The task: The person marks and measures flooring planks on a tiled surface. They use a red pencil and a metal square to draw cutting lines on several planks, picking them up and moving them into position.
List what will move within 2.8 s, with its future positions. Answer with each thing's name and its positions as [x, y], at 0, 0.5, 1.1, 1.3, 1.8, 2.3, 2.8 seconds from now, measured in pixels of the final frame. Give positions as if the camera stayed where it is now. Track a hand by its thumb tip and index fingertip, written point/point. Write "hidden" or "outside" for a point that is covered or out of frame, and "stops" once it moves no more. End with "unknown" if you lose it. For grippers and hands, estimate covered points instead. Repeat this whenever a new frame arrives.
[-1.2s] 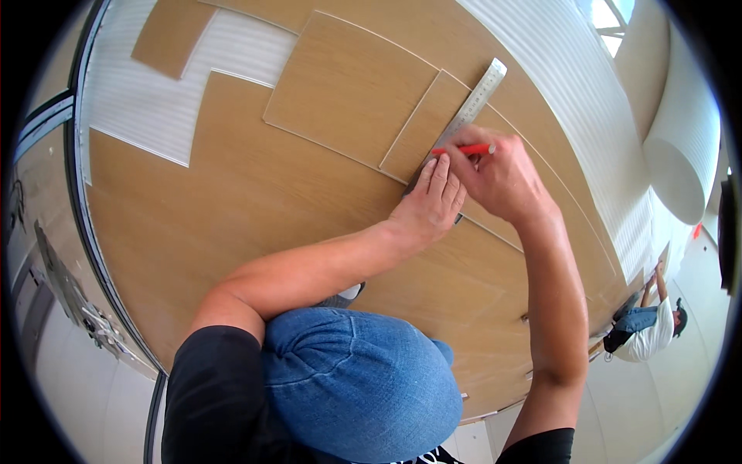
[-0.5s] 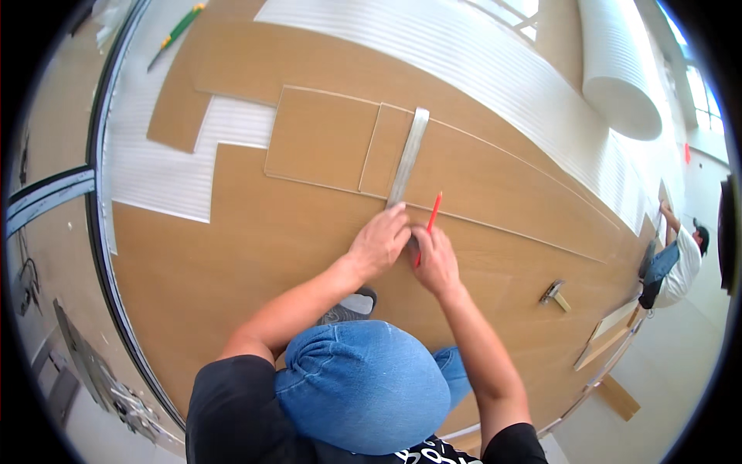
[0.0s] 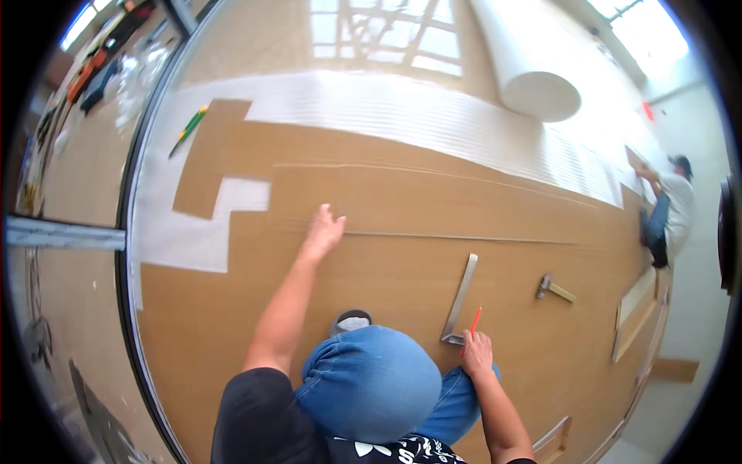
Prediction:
red pencil: [473, 326] [461, 342] [457, 325] [457, 325] hidden hidden hidden
metal try square: [459, 299] [490, 319] [496, 291] stops
long wood-look plank: [438, 208] [458, 222] [409, 200] [417, 187] [364, 170] [381, 180] [350, 289]
left hand: [343, 218]/[325, 204] [352, 232]/[339, 235] [292, 201]/[286, 208] [287, 188]/[278, 199] [227, 148]/[219, 158] [205, 147]/[206, 161] [150, 313]/[156, 342]
right hand: [467, 344]/[465, 332] [452, 353]/[462, 332] [465, 250]/[461, 259] [482, 222]/[471, 235] [425, 218]/[420, 231] [454, 214]/[438, 228] [520, 262]/[498, 257]

